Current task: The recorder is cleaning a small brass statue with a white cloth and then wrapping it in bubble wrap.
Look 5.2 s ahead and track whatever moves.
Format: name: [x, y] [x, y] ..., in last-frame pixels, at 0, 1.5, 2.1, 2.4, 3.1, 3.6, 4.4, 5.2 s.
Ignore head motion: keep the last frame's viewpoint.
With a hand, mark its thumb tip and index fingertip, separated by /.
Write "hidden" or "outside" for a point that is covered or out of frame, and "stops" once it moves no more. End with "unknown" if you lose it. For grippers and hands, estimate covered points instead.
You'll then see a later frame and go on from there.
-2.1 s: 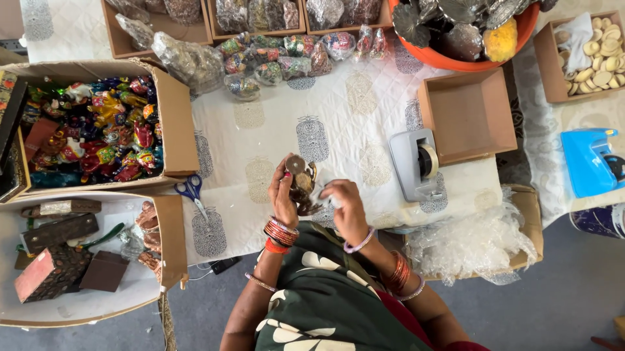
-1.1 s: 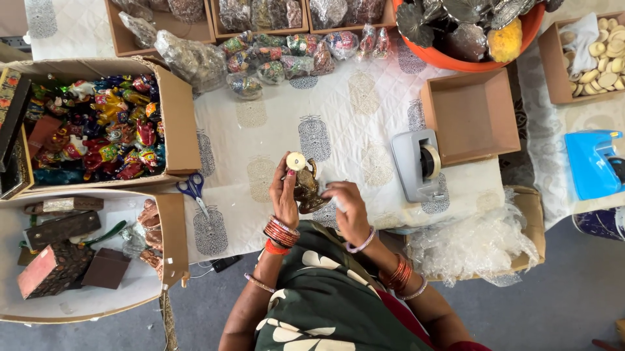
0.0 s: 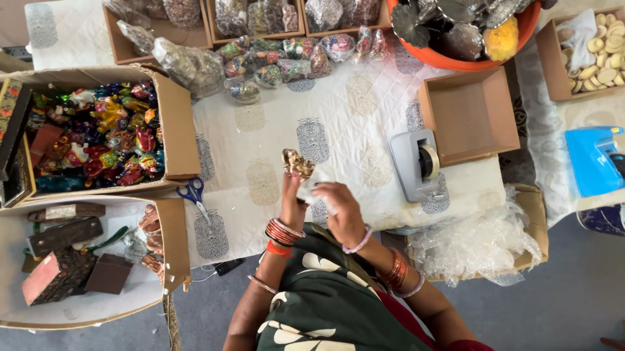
small brass statue: [299, 171] [302, 185] [295, 180] [297, 184] [303, 186] [301, 188] [316, 194] [319, 190]
white cloth: [314, 189] [319, 180] [313, 190] [330, 185] [335, 187] [329, 199] [327, 182] [329, 197]
left hand: [298, 176]/[301, 167] [291, 181]/[296, 172] [284, 181]/[288, 169] [279, 179]/[291, 167] [286, 178]/[302, 169] [284, 183]/[296, 172] [308, 186]/[318, 177] [302, 178]/[319, 173]
right hand: [330, 199]/[316, 191] [322, 197]/[311, 188] [328, 208]/[311, 192] [334, 198]/[322, 191] [336, 203]/[326, 196] [330, 203]/[327, 194] [324, 191]/[326, 179] [331, 209]/[324, 200]

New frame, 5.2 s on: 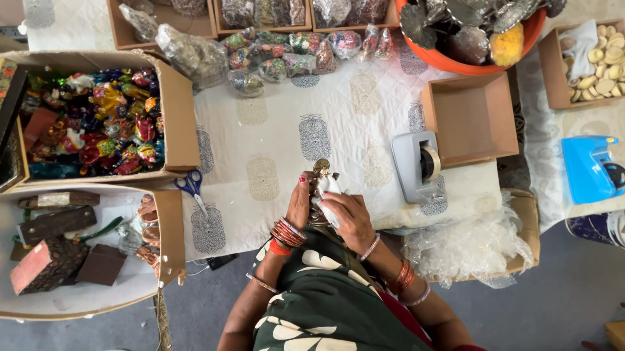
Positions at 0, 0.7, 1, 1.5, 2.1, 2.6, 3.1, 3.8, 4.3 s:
small brass statue: [318, 190] [321, 198] [312, 190] [305, 198] [282, 204] [280, 189] [294, 179] [299, 183] [303, 179]
white cloth: [329, 197] [330, 177] [319, 192] [316, 196] [289, 209] [277, 217] [300, 207] [320, 184] [324, 193]
left hand: [302, 177]/[319, 173] [298, 181]/[314, 177] [292, 181]/[307, 174] [284, 185]/[302, 182] [264, 192]/[283, 190] [258, 184]/[276, 182] [275, 177]/[291, 170] [274, 177]/[292, 169] [277, 170]/[297, 162]
right hand: [331, 209]/[325, 199] [335, 185]/[328, 179] [327, 198]/[319, 194] [328, 210]/[312, 199] [292, 223]/[281, 217] [284, 225]/[273, 217] [308, 223]/[295, 207] [316, 190]/[315, 183] [334, 202]/[323, 193]

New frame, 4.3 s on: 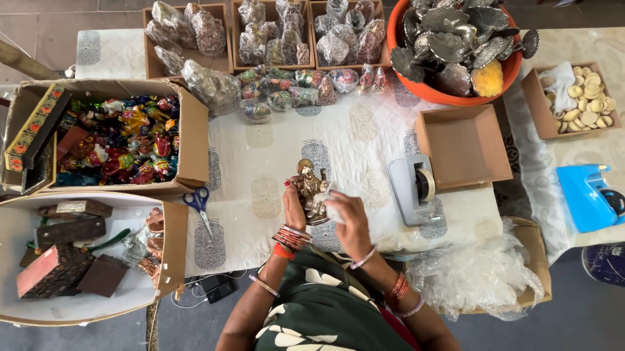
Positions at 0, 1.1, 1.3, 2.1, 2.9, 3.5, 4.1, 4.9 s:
small brass statue: [311, 192] [318, 185] [321, 189] [317, 183] [317, 194] [328, 203] [305, 194] [323, 183]
white cloth: [329, 203] [340, 209] [344, 202] [327, 208] [333, 195] [325, 211] [320, 220] [349, 190]
left hand: [286, 182]/[305, 177] [314, 184]/[312, 175] [311, 182]/[314, 176] [307, 181]/[310, 176] [305, 181]/[319, 181] [311, 193]/[326, 184] [287, 185]/[282, 172] [284, 190]/[264, 179]
right hand: [339, 212]/[328, 201] [341, 218]/[336, 213] [343, 211]/[338, 203] [330, 227]/[325, 219] [331, 220]/[327, 207] [330, 225]/[320, 202] [322, 212]/[314, 209] [477, 288]/[502, 303]

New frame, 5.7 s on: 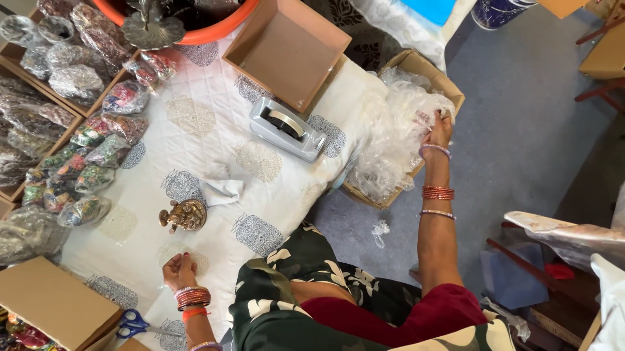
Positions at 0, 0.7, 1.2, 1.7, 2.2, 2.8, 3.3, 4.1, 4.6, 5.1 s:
bubble wrap sheet: hidden hidden [347, 166] [302, 167] [299, 164] [302, 163] [287, 160] [209, 182] [201, 197] [180, 203]
left hand: [186, 253]/[179, 256] [341, 200]/[339, 186] [326, 142]/[326, 139] [283, 141]/[289, 125] [271, 138]/[277, 125] [252, 136]/[250, 132] [239, 150]/[260, 137] [188, 181]/[197, 177] [173, 210]/[149, 188] [170, 219]/[164, 208]
right hand: [438, 109]/[437, 104] [434, 120]/[419, 112] [427, 123]/[415, 121] [369, 149]/[380, 133] [334, 141]/[329, 136] [349, 112]/[342, 121] [305, 145]/[307, 138] [251, 177]/[247, 176] [248, 200]/[239, 190] [207, 169]/[197, 162]

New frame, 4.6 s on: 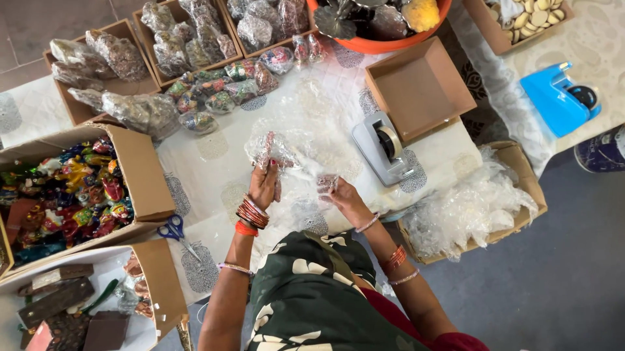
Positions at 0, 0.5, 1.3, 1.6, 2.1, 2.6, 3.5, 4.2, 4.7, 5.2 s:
small brass statue: [274, 156] [274, 156] [274, 156] [274, 156] [274, 156] [274, 156] [274, 156] [274, 156] [261, 166] [263, 164]
bubble wrap sheet: [296, 166] [272, 162] [273, 172] [277, 165] [269, 170] [250, 155] [264, 164] [261, 163] [250, 158] [256, 153]
left hand: [274, 162]/[268, 137] [259, 169]/[256, 160] [252, 124]/[235, 103] [241, 160]/[209, 154] [256, 180]/[251, 188] [227, 151]/[216, 149] [241, 181]/[232, 183] [225, 175]/[216, 174] [264, 185]/[247, 172] [276, 177]/[246, 165]
right hand: [327, 190]/[320, 180] [311, 149]/[302, 140] [283, 191]/[277, 195] [282, 194]/[279, 194] [281, 198]/[278, 196] [291, 197]/[305, 191] [285, 158]/[285, 156] [288, 165]/[287, 156] [286, 173]/[277, 150] [284, 176]/[275, 158]

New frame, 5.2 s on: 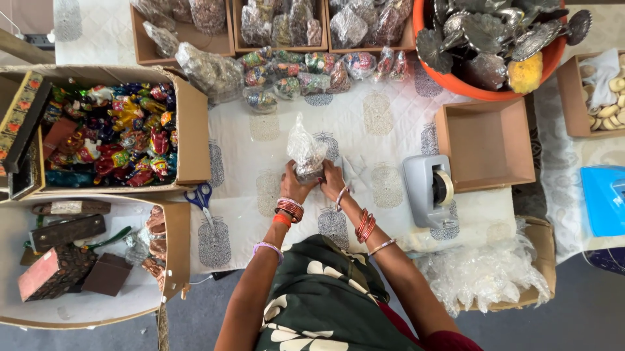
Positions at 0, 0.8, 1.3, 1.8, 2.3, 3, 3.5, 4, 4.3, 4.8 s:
small brass statue: [310, 163] [317, 193] [334, 202] [333, 208] [334, 214] [342, 214] [332, 217] [333, 228] [334, 231] [337, 232]
bubble wrap sheet: [306, 149] [281, 200] [288, 200] [328, 216] [325, 220] [328, 216] [324, 223] [323, 229] stops
left hand: [319, 180]/[294, 159] [297, 192]/[298, 188] [311, 194]/[306, 178] [327, 208]/[330, 203] [330, 208]/[332, 213] [333, 219]/[334, 194] [323, 229]/[332, 202] [320, 251]/[331, 204] [322, 253]/[333, 202] [323, 256]/[331, 211]
right hand: [324, 180]/[321, 159] [351, 232]/[364, 185] [331, 315]/[379, 257] [378, 200]/[379, 191] [380, 198]/[380, 193] [359, 213]/[354, 200] [366, 221]/[363, 208] [361, 224]/[357, 217] [360, 226]/[357, 217] [352, 224]/[351, 214]

